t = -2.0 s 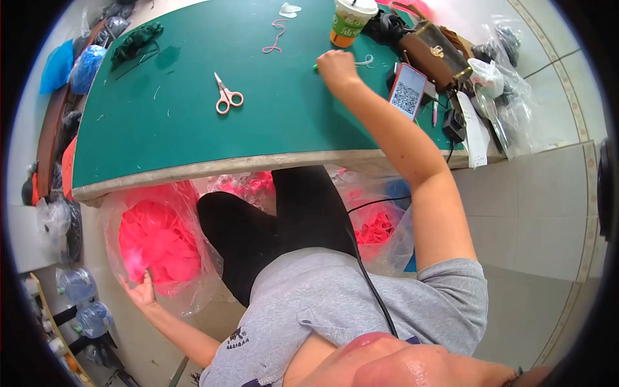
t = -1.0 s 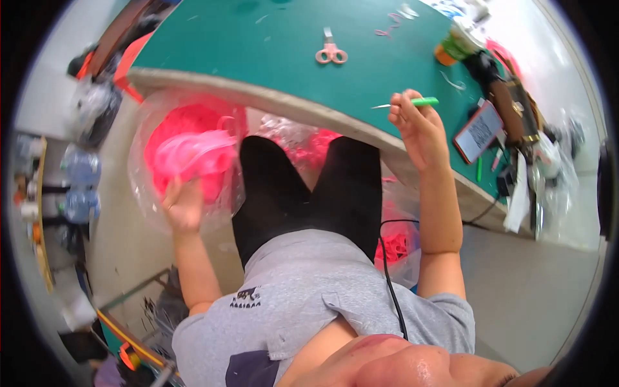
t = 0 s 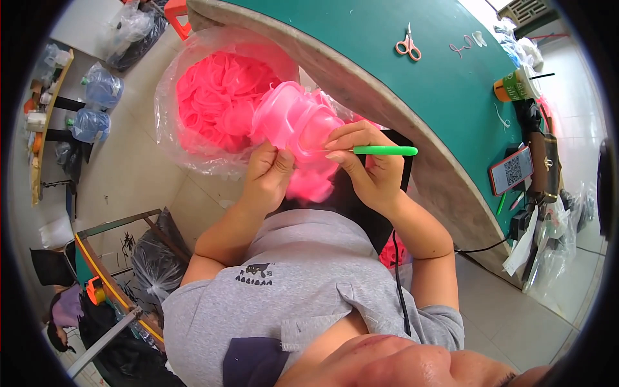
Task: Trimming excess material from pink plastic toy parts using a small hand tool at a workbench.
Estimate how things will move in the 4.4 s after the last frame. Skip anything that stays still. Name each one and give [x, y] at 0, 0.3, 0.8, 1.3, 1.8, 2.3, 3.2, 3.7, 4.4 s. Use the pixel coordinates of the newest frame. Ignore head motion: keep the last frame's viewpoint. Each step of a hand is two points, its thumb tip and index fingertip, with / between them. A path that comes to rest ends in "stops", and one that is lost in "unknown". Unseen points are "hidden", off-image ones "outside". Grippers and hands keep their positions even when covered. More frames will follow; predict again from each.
pink silicone diving mask skirt: [296, 126] [300, 131] [298, 126] [282, 126] [288, 117] [267, 116] [300, 130] [297, 132] [323, 140]
green-handled trimming tool: [372, 151] [353, 205] [506, 148] [427, 126] [363, 213] [444, 130] [394, 126] [402, 110] [396, 156]
left hand: [283, 145]/[302, 126] [289, 147]/[307, 132] [245, 135]/[266, 108] [247, 121]/[278, 96] [252, 105]/[291, 84] [235, 107]/[284, 88] [270, 128]/[301, 111] [262, 125]/[313, 114] [294, 133]/[339, 116]
right hand: [331, 152]/[333, 145] [325, 169]/[330, 161] [496, 117]/[497, 110] [408, 120]/[395, 122] [341, 197]/[343, 188] [441, 114]/[444, 106] [376, 104]/[387, 107] [384, 95]/[385, 91] [368, 139]/[367, 123]

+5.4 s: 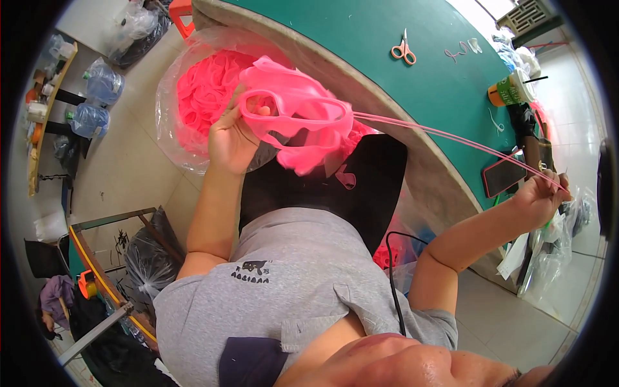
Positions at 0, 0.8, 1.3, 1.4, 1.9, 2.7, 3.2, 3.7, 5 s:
pink silicone diving mask skirt: [295, 111] [261, 91] [289, 112] [291, 112] [278, 124] [310, 142] [321, 164] [309, 158] [317, 177]
green-handled trimming tool: hidden [543, 211] [381, 153] [366, 154] [349, 159] [364, 156] [382, 133] [411, 46] [377, 179]
small pink-handled scissors: [403, 48] [403, 48] [403, 48] [403, 48] [403, 48] [403, 48] [403, 48] [404, 48] [363, 180]
left hand: [232, 104]/[247, 82] [190, 101]/[200, 83] [242, 105]/[261, 68] [248, 105]/[267, 70] [228, 106]/[246, 76] [271, 124]/[252, 115] [327, 151]/[328, 145] [312, 144]/[313, 137] [324, 162]/[335, 155]
right hand: [570, 196]/[564, 191] [557, 189]/[551, 185] [359, 142]/[352, 138] [337, 146]/[332, 130] [324, 151]/[323, 152] [348, 142]/[350, 139] [358, 116]/[361, 119] [405, 50]/[413, 54] [378, 198]/[363, 176]

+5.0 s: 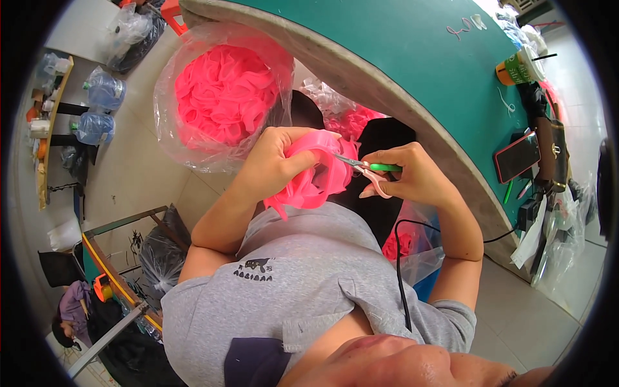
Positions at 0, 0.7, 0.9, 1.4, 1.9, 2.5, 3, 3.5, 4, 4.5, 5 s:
pink silicone diving mask skirt: [314, 169] [310, 172] [310, 171] [311, 172] [313, 170] [322, 158] [341, 169] [367, 168] [353, 173] [233, 157] [217, 146]
green-handled trimming tool: [380, 167] [382, 168] [377, 164] [380, 163] [377, 161] [457, 89] [370, 134] [423, 171] [527, 222] [513, 310] [470, 310]
small pink-handled scissors: [364, 170] [368, 175] [362, 170] [363, 168] [360, 163] [448, 98] [444, 81] stops
left hand: [320, 153]/[333, 145] [318, 157]/[332, 155] [319, 156]/[334, 152] [322, 156]/[335, 154] [323, 155]/[338, 150] [325, 157]/[341, 132] [332, 152]/[335, 113] [330, 161]/[354, 151] [301, 153]/[332, 127] [187, 142]/[197, 113] [182, 146]/[194, 113]
right hand: [381, 188]/[364, 165] [378, 190]/[367, 175] [381, 188]/[364, 163] [377, 184]/[367, 161] [379, 177]/[365, 153] [448, 95]/[455, 89] [347, 157]/[355, 148] [397, 175]/[404, 174] [480, 231]/[466, 208] [482, 333]/[454, 335] [444, 386]/outside

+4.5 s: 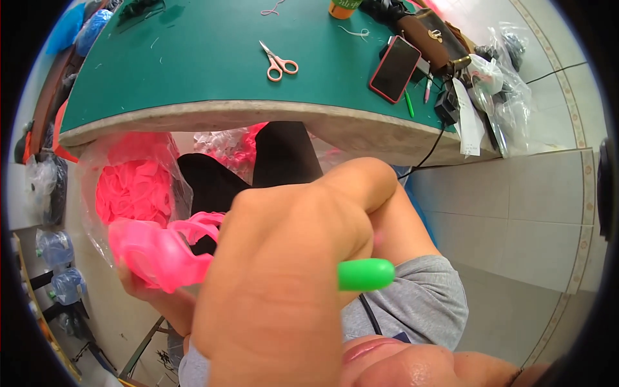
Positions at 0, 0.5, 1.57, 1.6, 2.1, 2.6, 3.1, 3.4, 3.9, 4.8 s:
pink silicone diving mask skirt: [160, 252] [147, 250] [163, 201] [164, 203] [165, 207] [128, 205] [113, 217] [123, 205] [141, 203] [155, 201]
green-handled trimming tool: [360, 275] [289, 300] [205, 145] [201, 151] [215, 103] [412, 46] [496, 79] [241, 142] [172, 190] [183, 172]
left hand: [122, 264]/[115, 237] [124, 267]/[117, 237] [138, 217]/[148, 188] [140, 217]/[151, 188] [142, 220]/[155, 194] [108, 230]/[111, 198] [96, 235]/[100, 205] [104, 235]/[112, 196] [123, 225]/[134, 186] [136, 217]/[157, 186]
right hand: [246, 337]/[192, 341] outside [187, 160]/[186, 157] [184, 167]/[182, 162] [199, 112]/[204, 120] [390, 26]/[393, 28] [487, 62]/[486, 63] [245, 136]/[239, 132] [170, 212]/[171, 200] [175, 180]/[177, 168]

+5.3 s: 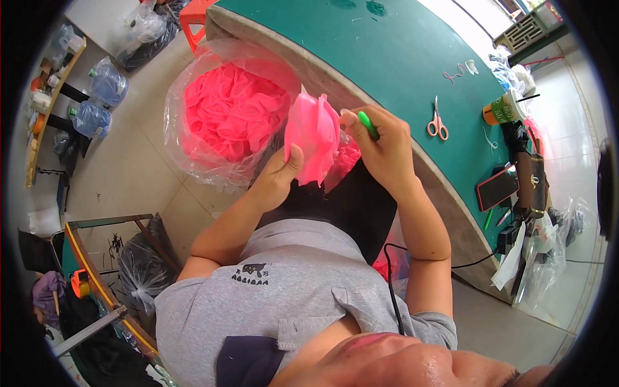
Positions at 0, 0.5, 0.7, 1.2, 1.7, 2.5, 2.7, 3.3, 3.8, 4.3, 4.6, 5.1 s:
pink silicone diving mask skirt: [312, 137] [316, 142] [315, 143] [312, 134] [262, 101] [236, 101] [267, 110] [319, 148] [331, 156] [329, 152] stops
green-handled trimming tool: [368, 125] [335, 145] [335, 154] [369, 143] [501, 153] [403, 153] [392, 142] [346, 157] [410, 167] [391, 194] [379, 201] [413, 182]
left hand: [297, 144]/[325, 144] [314, 138]/[319, 131] [314, 140]/[318, 136] [309, 136]/[314, 124] [204, 104]/[227, 80] [192, 103]/[215, 80] [219, 105]/[251, 84] [298, 135]/[314, 122] [318, 166]/[327, 151] [325, 175]/[329, 157] [326, 173]/[329, 152] [331, 175]/[335, 154]
right hand: [345, 130]/[347, 126] [334, 148]/[331, 137] [334, 159]/[330, 144] [356, 131]/[350, 127] [508, 142]/[505, 140] [395, 156]/[398, 156] [375, 140]/[378, 131] [343, 157]/[349, 151] [423, 157]/[401, 169] [361, 188]/[363, 177] [347, 189]/[354, 179] [393, 177]/[381, 169]

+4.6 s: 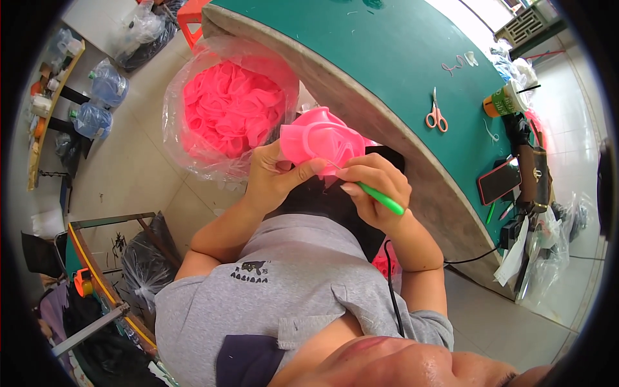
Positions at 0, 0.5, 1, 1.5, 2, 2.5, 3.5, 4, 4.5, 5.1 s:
pink silicone diving mask skirt: [322, 142] [324, 143] [324, 153] [298, 121] [283, 129] [292, 141] [286, 140] [297, 136] [312, 142] [295, 153]
green-handled trimming tool: [373, 193] [408, 173] [354, 178] [448, 146] [391, 156] [372, 153] [370, 185] [362, 165] [397, 159] [447, 125]
left hand: [320, 165]/[322, 145] [325, 168]/[328, 146] [322, 151]/[331, 153] [263, 130]/[289, 106] [254, 126]/[290, 100] [306, 148]/[304, 113] [298, 130]/[292, 95] [313, 149]/[284, 87] [320, 155]/[304, 98] [290, 135]/[321, 115]
right hand: [340, 181]/[347, 171] [386, 168]/[374, 160] [337, 158]/[339, 147] [434, 109]/[443, 124] [352, 139]/[383, 138] [334, 154]/[360, 151] [340, 166]/[358, 175] [325, 170]/[351, 163] [363, 139]/[384, 148] [422, 95]/[434, 111]

